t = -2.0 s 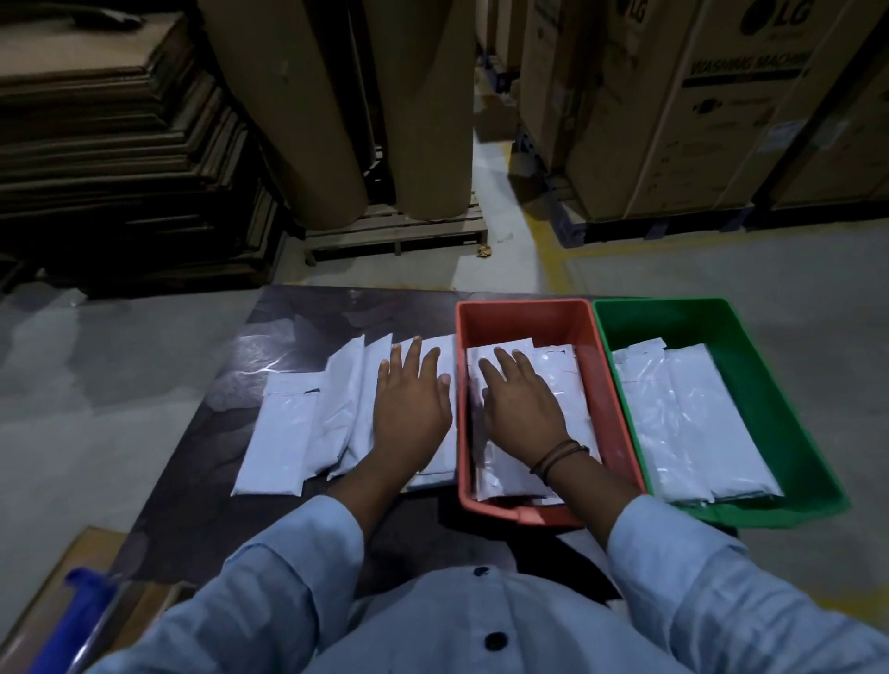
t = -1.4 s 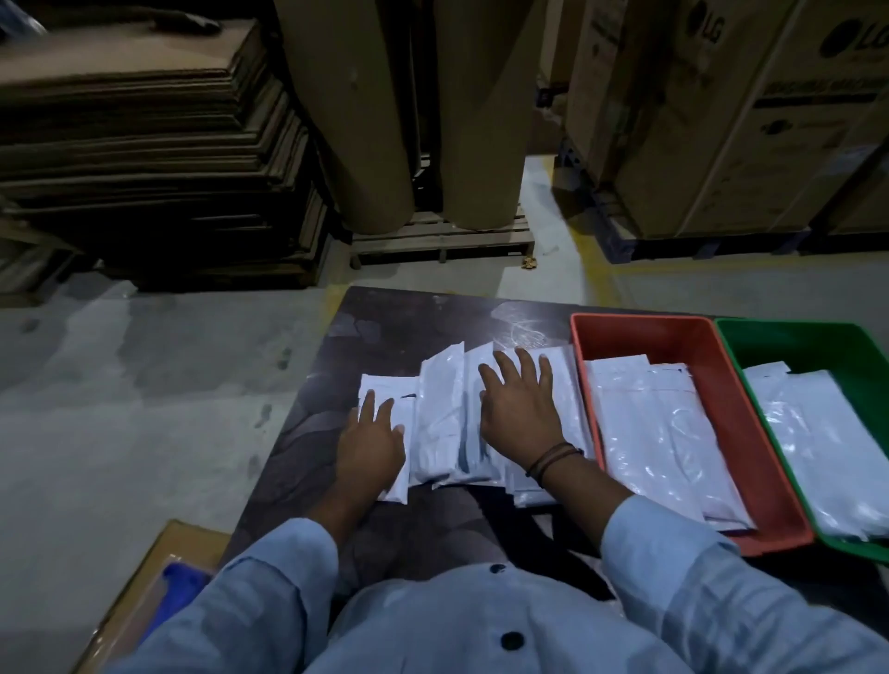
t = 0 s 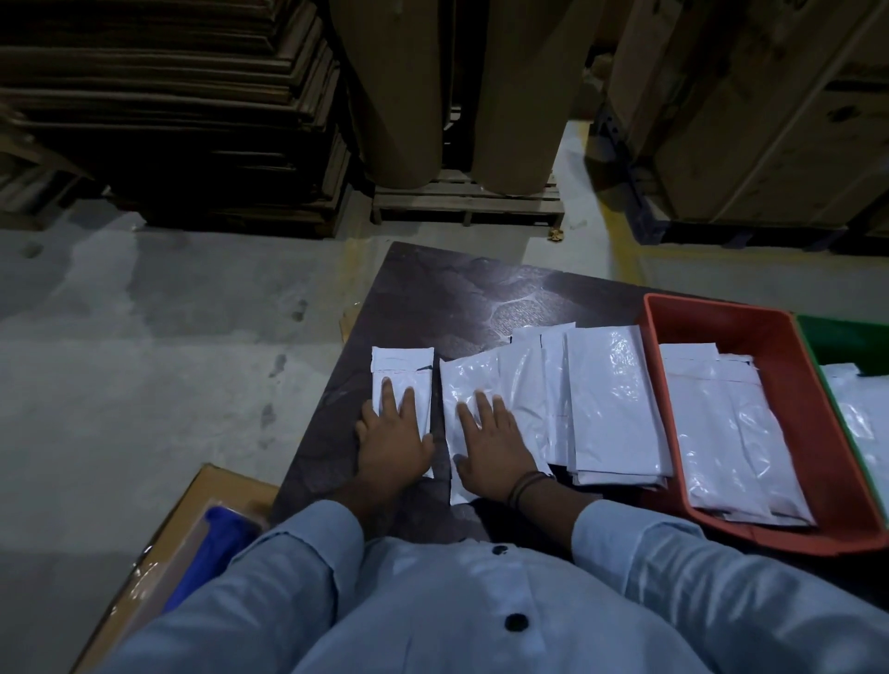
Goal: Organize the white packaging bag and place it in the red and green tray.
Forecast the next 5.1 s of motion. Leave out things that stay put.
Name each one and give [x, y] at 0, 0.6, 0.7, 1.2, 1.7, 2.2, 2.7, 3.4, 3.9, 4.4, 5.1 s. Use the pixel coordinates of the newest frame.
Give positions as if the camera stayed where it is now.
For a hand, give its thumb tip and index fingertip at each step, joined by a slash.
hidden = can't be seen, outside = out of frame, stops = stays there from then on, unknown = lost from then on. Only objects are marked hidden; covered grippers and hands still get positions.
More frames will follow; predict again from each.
white packaging bag with black mark: [401, 410] [403, 423] [406, 417] [475, 363] [639, 371] [849, 415] outside outside [849, 447] [848, 448] [862, 450]
white packaging bag: [475, 422] [480, 424] [483, 420] [553, 368] [719, 384] outside outside outside outside outside outside
left hand: [429, 433]/[406, 386] [433, 444]/[411, 390] [437, 436]/[416, 382] [506, 393]/[478, 334] [685, 403]/[646, 334] outside/[856, 370] outside outside outside/[856, 431] [888, 500]/[875, 446] [779, 430]/[760, 393]
right hand: [456, 453]/[465, 400] [460, 453]/[459, 401] [466, 447]/[463, 393] [540, 397]/[541, 335] [716, 400]/[732, 344] outside outside outside outside outside [840, 439]/[829, 396]

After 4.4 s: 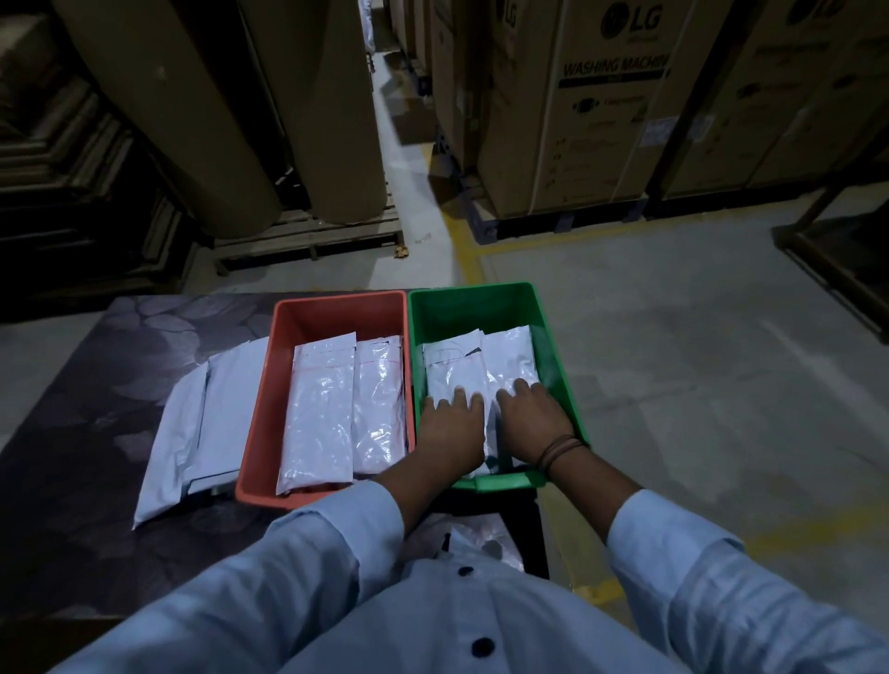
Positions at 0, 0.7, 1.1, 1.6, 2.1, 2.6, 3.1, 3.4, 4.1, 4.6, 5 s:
white packaging bag: [171, 443] [171, 443] [171, 443] [164, 444] [114, 453] [116, 452] [111, 406] [148, 376] [258, 368] [296, 399] [307, 405]
white packaging bag: [229, 411] [229, 411] [229, 411] [221, 410] [196, 418] [203, 417] [168, 415] [196, 384] [355, 409] [361, 407] [370, 408]
left hand: [477, 437]/[473, 392] [298, 403]/[294, 373] [153, 440]/[138, 417] [172, 453]/[138, 421] [119, 471]/[90, 434] [125, 467]/[101, 427] [121, 419]/[97, 383] [152, 392]/[130, 356] [275, 381]/[246, 345] [334, 395]/[314, 355] [341, 423]/[329, 379]
right hand: [504, 428]/[506, 408] [367, 397]/[368, 361] [217, 413]/[222, 378] [184, 436]/[216, 387] [163, 466]/[183, 410] [183, 448]/[194, 401] [168, 413]/[166, 364] [186, 382]/[191, 333] [333, 407]/[355, 375] [362, 414]/[368, 379] [350, 429]/[358, 379]

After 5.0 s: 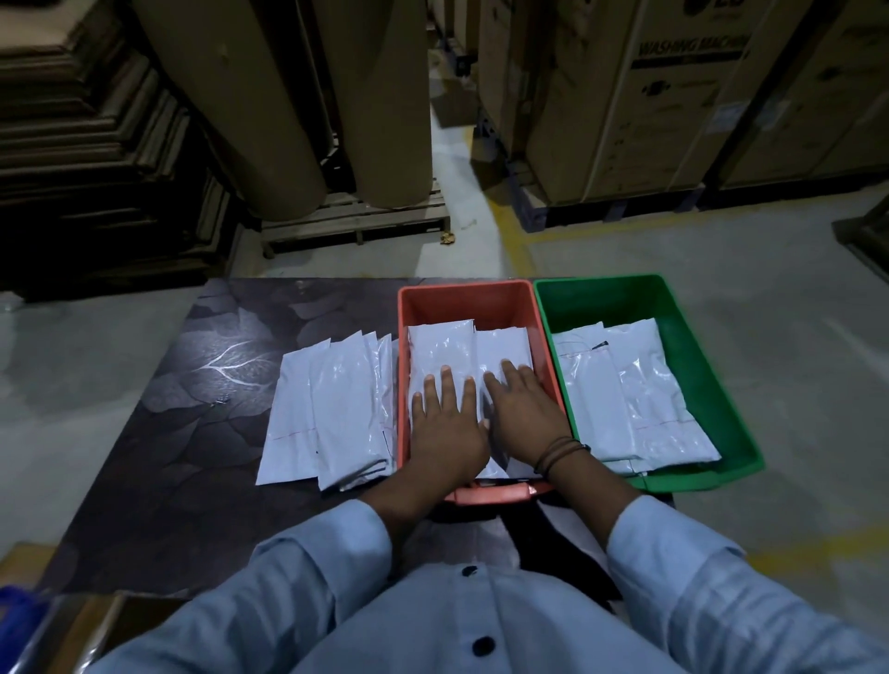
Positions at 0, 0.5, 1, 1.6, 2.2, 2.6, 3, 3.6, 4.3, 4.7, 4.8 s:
white packaging bag: [290, 414] [290, 414] [290, 414] [270, 419] [219, 436] [234, 435] [217, 429] [271, 386] [520, 374] [570, 391] [563, 397]
white packaging bag: [349, 410] [349, 410] [349, 410] [335, 411] [312, 423] [316, 414] [300, 400] [336, 359] [626, 381] [649, 389] [648, 388]
left hand: [482, 416]/[464, 370] [476, 414]/[462, 365] [333, 392]/[325, 355] [279, 451]/[270, 411] [243, 435]/[213, 416] [257, 426]/[236, 389] [239, 421]/[222, 381] [292, 373]/[269, 330] [548, 370]/[522, 322] [591, 373]/[551, 332] [585, 379]/[545, 338]
right hand: [488, 421]/[491, 371] [489, 410]/[490, 361] [423, 375]/[419, 338] [301, 429]/[336, 383] [295, 451]/[310, 396] [304, 435]/[316, 389] [305, 419]/[303, 373] [345, 383]/[348, 335] [633, 395]/[641, 348] [637, 392]/[641, 350] [630, 391]/[632, 352]

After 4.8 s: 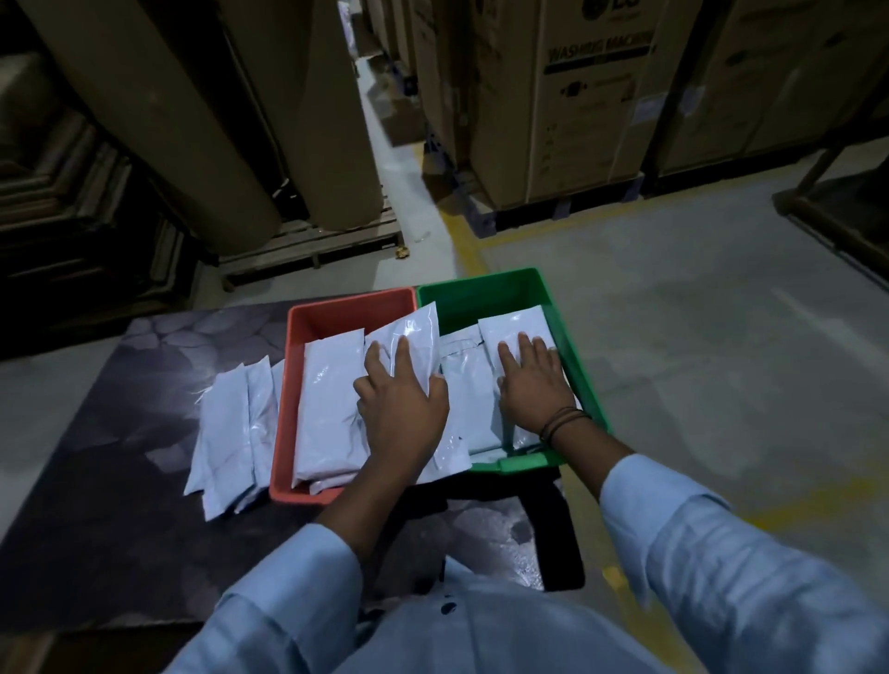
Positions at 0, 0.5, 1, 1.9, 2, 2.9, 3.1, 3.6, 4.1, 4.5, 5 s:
white packaging bag: [415, 392] [460, 375] [485, 388] [469, 387] stops
white packaging bag: [225, 442] [225, 442] [225, 442] [225, 442] [225, 442] [210, 438] [212, 436] [113, 472] [123, 468] [135, 442] [201, 390]
white packaging bag: [261, 424] [261, 424] [261, 424] [261, 424] [261, 424] [261, 424] [261, 424] [247, 434] [260, 433] [230, 411] [292, 385]
left hand: [433, 373]/[398, 339] [484, 357]/[443, 326] [507, 388]/[481, 352] [437, 374]/[434, 325] [404, 373]/[399, 325] [240, 417]/[203, 400] [233, 422]/[197, 398] [139, 456]/[107, 423] [149, 450]/[118, 416] [161, 427]/[129, 391] [224, 377]/[195, 333]
right hand: [503, 380]/[506, 343] [521, 365]/[526, 336] [532, 386]/[525, 356] [482, 365]/[473, 321] [456, 360]/[447, 317] [220, 415]/[226, 374] [217, 422]/[222, 384] [195, 443]/[216, 400] [221, 443]/[234, 401] [197, 416]/[211, 376] [261, 384]/[276, 340]

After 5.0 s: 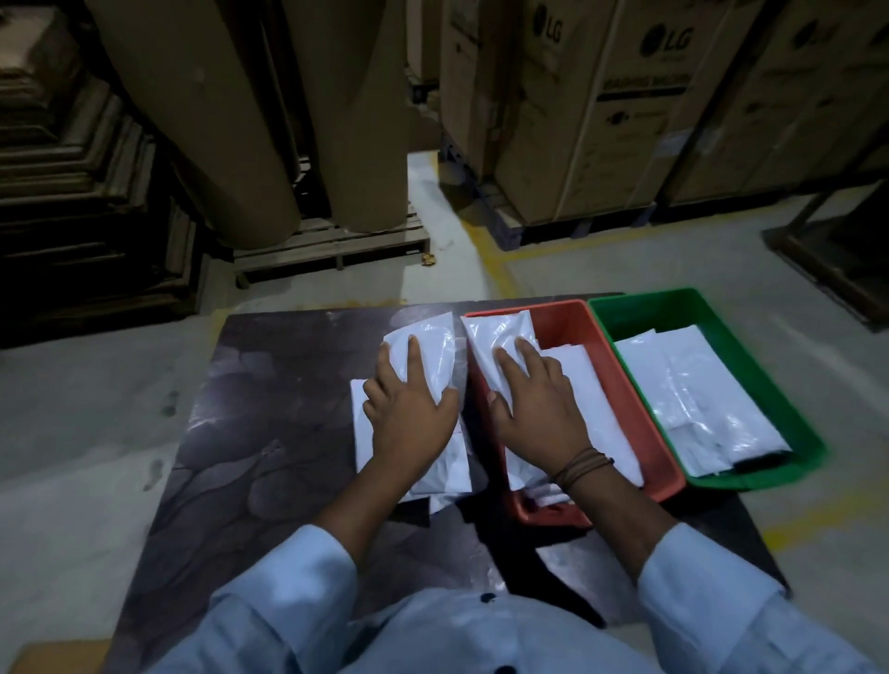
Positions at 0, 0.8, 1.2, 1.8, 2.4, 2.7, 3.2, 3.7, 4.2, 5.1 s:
white packaging bag: [428, 400] [522, 396] [538, 414] [526, 413] [533, 414] stops
white packaging bag: [511, 396] [575, 412] [579, 412] [579, 411] [591, 411] stops
white packaging bag: [371, 428] [371, 428] [371, 428] [371, 428] [371, 428] [371, 428] [381, 431] [304, 480] [305, 472] [349, 390]
white packaging bag: hidden [442, 430] [442, 430] [442, 430] [442, 430] [442, 430] [442, 430] [431, 435] [396, 463] [437, 388]
left hand: [449, 386]/[409, 338] [538, 378]/[494, 337] [573, 395]/[551, 349] [557, 407]/[533, 368] [555, 393]/[535, 357] [513, 375]/[497, 341] [424, 453]/[412, 418] [337, 514]/[330, 472] [337, 480]/[308, 433] [384, 403]/[359, 348]
right hand: [498, 395]/[505, 349] [559, 405]/[564, 367] [583, 404]/[579, 367] [575, 412]/[571, 373] [580, 426]/[573, 377] [564, 395]/[554, 360] [482, 412]/[472, 374] [410, 440]/[415, 394] [374, 478]/[374, 423] [426, 399]/[437, 352]

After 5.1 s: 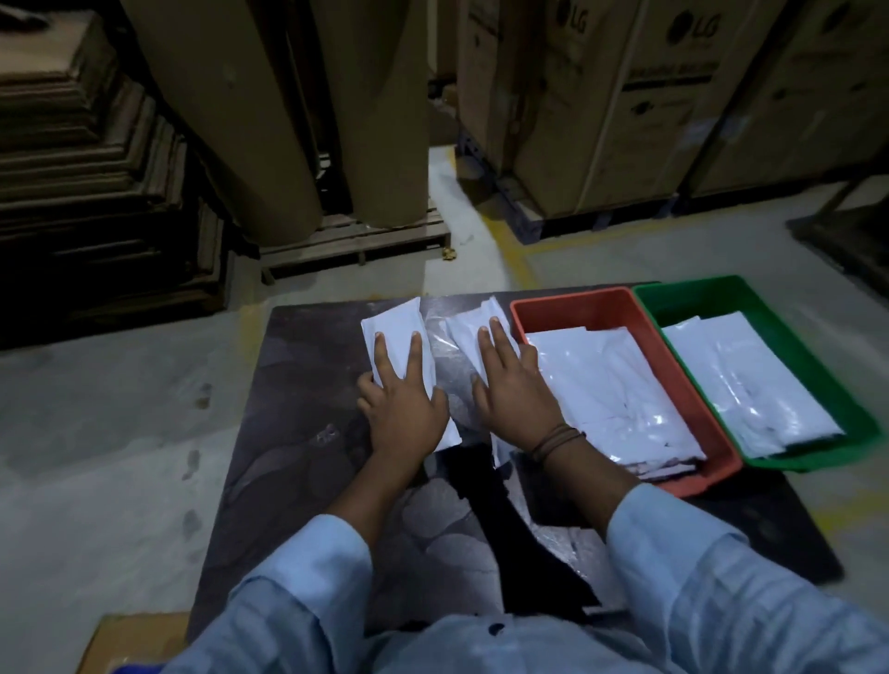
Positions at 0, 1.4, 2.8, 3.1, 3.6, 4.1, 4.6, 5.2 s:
red plastic tray: [618, 389] [618, 389] [618, 389] [618, 389] [618, 389] [618, 389] [618, 389] [606, 372]
green plastic tray: [750, 372] [750, 372] [750, 372] [750, 372] [750, 372] [750, 372] [746, 370] [728, 354]
white packaging bag: [407, 375] [740, 359] [714, 381] [723, 378] stops
white packaging bag: [493, 372] [763, 377] [764, 368] stops
left hand: [442, 387]/[418, 334] [775, 364]/[751, 315] [764, 403]/[741, 354] [743, 405]/[726, 369] [699, 429]/[677, 392] [705, 479]/[649, 437] [700, 498]/[646, 444] [671, 469]/[622, 414]
right hand: [484, 383]/[493, 338] [759, 381]/[755, 334] [754, 386]/[748, 341] [763, 401]/[749, 367] [752, 435]/[737, 424] [750, 470]/[740, 432] [755, 489]/[725, 438] [730, 456]/[692, 421]

